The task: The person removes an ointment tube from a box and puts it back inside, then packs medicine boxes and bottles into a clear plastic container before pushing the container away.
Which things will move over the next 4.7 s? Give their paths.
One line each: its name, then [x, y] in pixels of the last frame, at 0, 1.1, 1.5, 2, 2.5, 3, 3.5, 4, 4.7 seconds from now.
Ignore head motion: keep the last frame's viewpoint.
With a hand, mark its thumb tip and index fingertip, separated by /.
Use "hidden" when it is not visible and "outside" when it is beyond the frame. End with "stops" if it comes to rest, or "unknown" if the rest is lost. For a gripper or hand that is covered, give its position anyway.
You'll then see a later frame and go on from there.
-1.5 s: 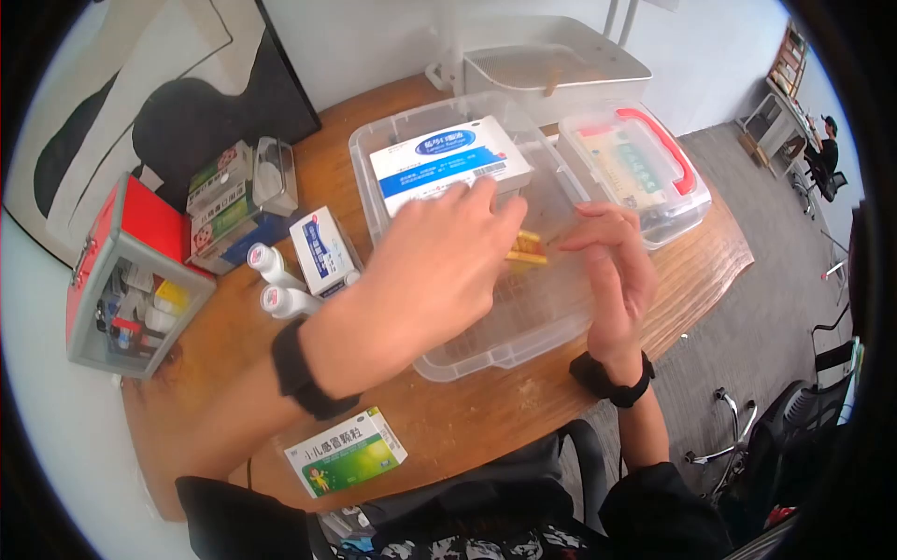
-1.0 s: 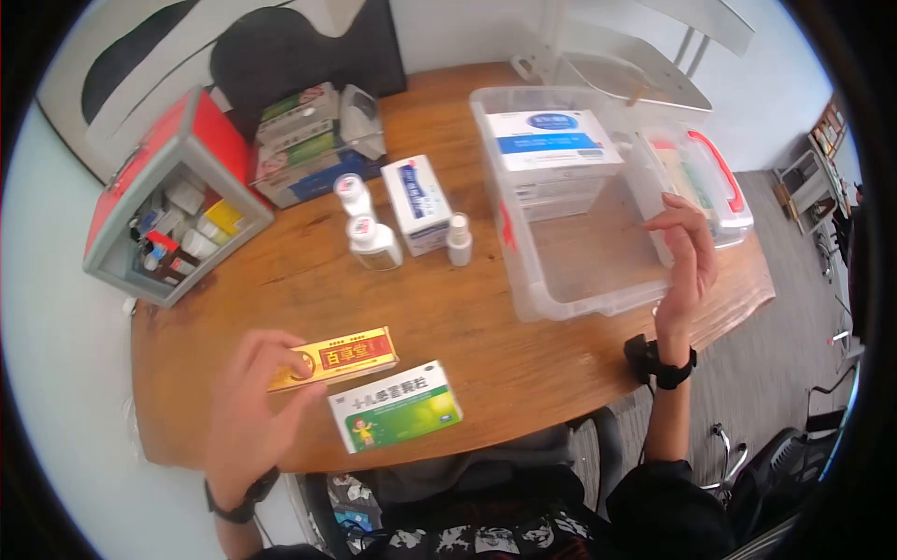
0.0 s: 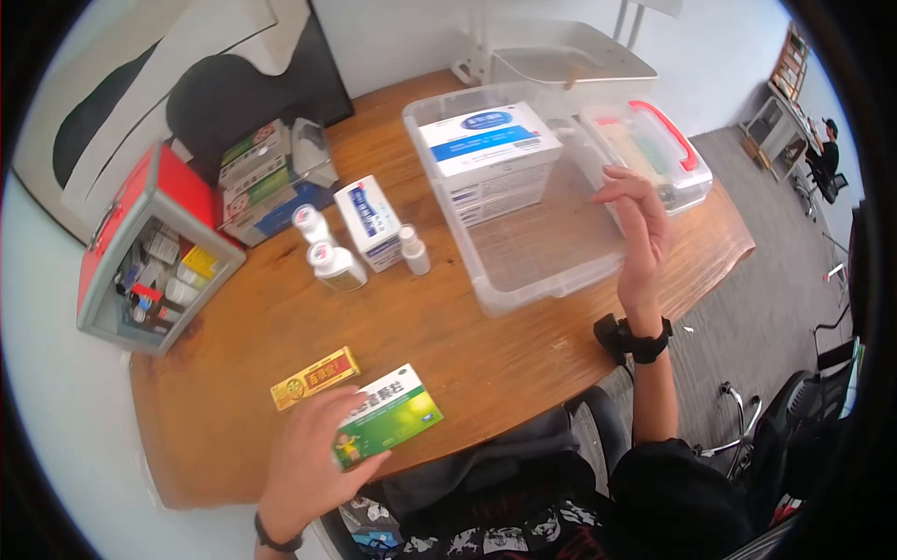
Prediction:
green and white medicine box: [381, 414] [524, 220] [517, 227] [518, 264] stops
small white medicine box with dark blue stripe: [370, 220] [370, 220] [370, 220] [370, 220] [373, 220] [342, 175] [539, 292] [560, 328] [557, 324]
clear plastic container: [516, 200] [519, 193] [520, 200] [511, 244] [515, 253] [505, 257] [512, 241] [513, 254] [512, 255]
left hand: [383, 457]/[359, 401] [542, 263]/[528, 246] [553, 265]/[526, 269] [536, 366]/[561, 324] [381, 250]/[349, 212] [338, 211]/[305, 169] [501, 329]/[566, 258] [519, 338]/[565, 330] [530, 320]/[550, 280]
right hand: [625, 201]/[606, 198] [637, 208]/[617, 191] [636, 219]/[616, 212] [644, 290]/[622, 295] [643, 299]/[624, 297] [648, 294]/[623, 295] [646, 293]/[621, 294] stops

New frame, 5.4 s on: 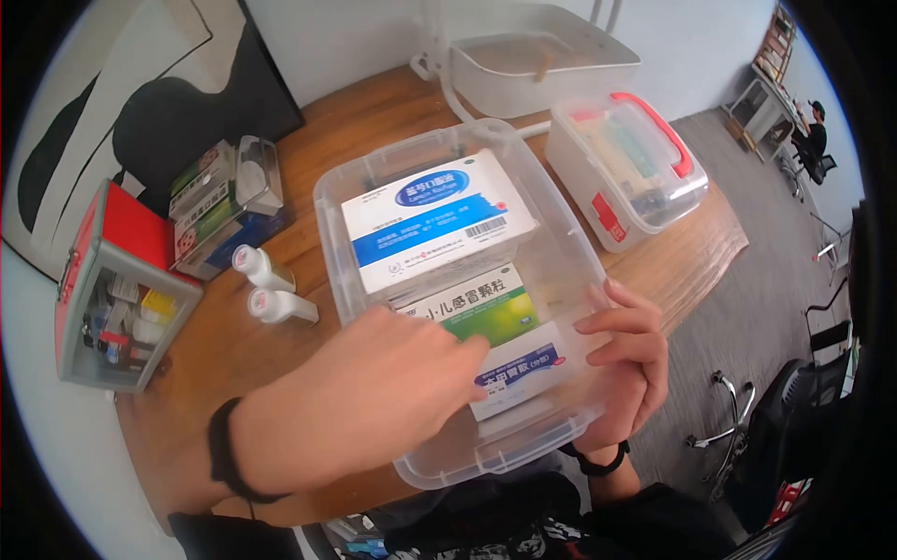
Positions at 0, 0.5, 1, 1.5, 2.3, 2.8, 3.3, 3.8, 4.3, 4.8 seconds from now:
yellow and red ointment box: [278, 423] [277, 423] [266, 417] [488, 330] [491, 305] [503, 317] [483, 321] stops
white pill bottle: [280, 307] [280, 307] [280, 307] [280, 307] [280, 307] [280, 307] [280, 307] [274, 305] [240, 300] [430, 302]
left hand: [466, 401]/[441, 380] [244, 460]/[234, 441] [251, 467]/[225, 434] [432, 414]/[447, 372] [446, 351]/[459, 312] [461, 360]/[473, 338] [229, 313]/[212, 286] [279, 331]/[249, 292] [243, 330]/[201, 297] [436, 340]/[413, 293]
right hand: [621, 351]/[592, 358] [632, 362]/[610, 345] [634, 361]/[606, 353] [634, 353]/[602, 359] [631, 361]/[601, 357] [632, 360]/[604, 360] [629, 361]/[604, 361] [635, 362]/[607, 358] [634, 357]/[602, 361] [633, 356]/[601, 361]

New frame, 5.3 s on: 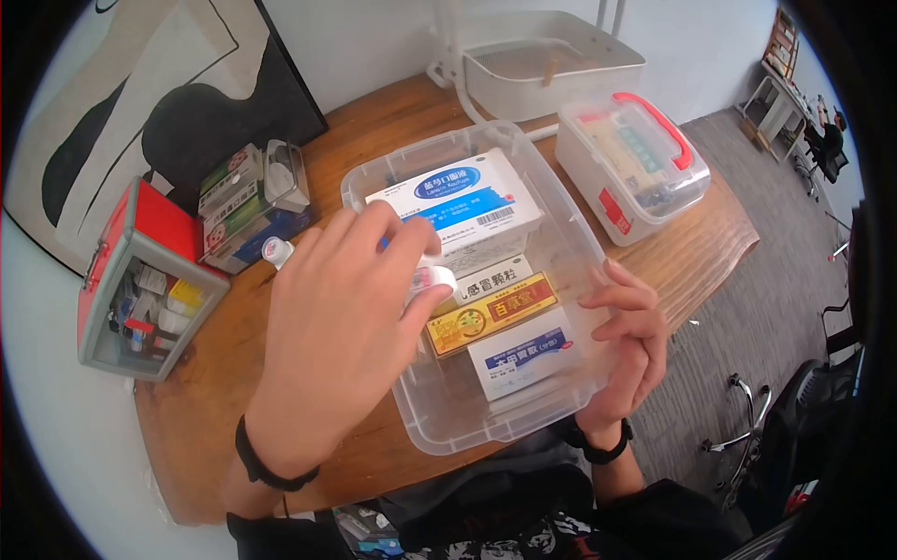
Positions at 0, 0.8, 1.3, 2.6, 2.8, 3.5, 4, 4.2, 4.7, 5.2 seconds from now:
white pill bottle: [279, 253] [284, 265] [302, 281] [506, 260] [494, 262] [480, 267] stops
small white spray bottle: [369, 278] [369, 278] [369, 278] [369, 278] [369, 278] [369, 278] [397, 358] [377, 351] [235, 335] [480, 375]
left hand: [434, 295]/[417, 259] [284, 279]/[271, 237] [299, 297]/[296, 244] [495, 287]/[493, 243] [474, 288]/[475, 245] [354, 264]/[348, 241] [382, 353]/[396, 319] [381, 372]/[381, 337] [254, 348]/[227, 308] [475, 400]/[480, 356]

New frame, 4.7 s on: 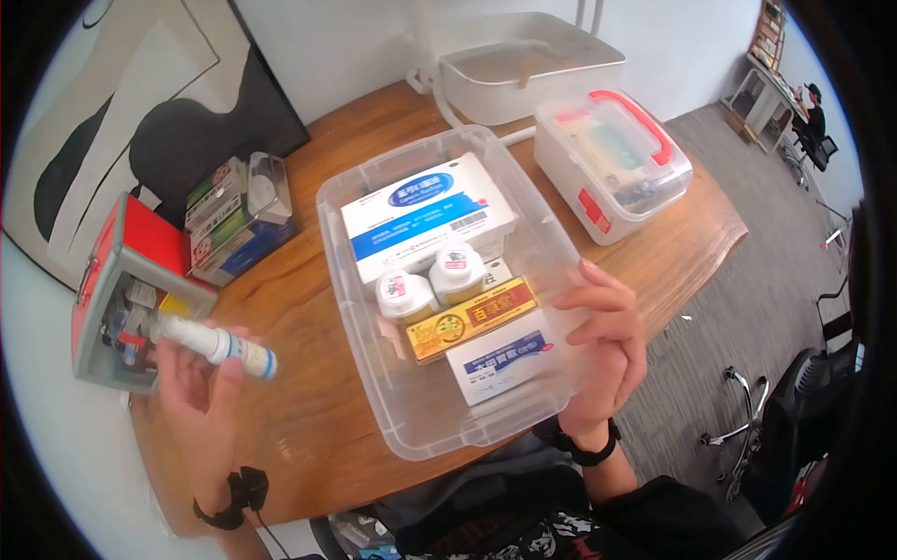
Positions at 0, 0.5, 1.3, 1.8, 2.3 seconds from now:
small white spray bottle: [217, 346] [454, 381] [356, 415] stops
clear plastic container: [454, 291] [451, 292] [414, 309] [348, 343] [322, 200]
left hand: [236, 359]/[210, 320] [450, 406]/[453, 362] [229, 425]/[226, 416] [193, 413]/[193, 402] [176, 335]/[187, 318]
right hand: [608, 332]/[573, 338] [609, 333]/[573, 339] [512, 423]/[535, 372] [394, 473]/[394, 429] [291, 254]/[328, 225]

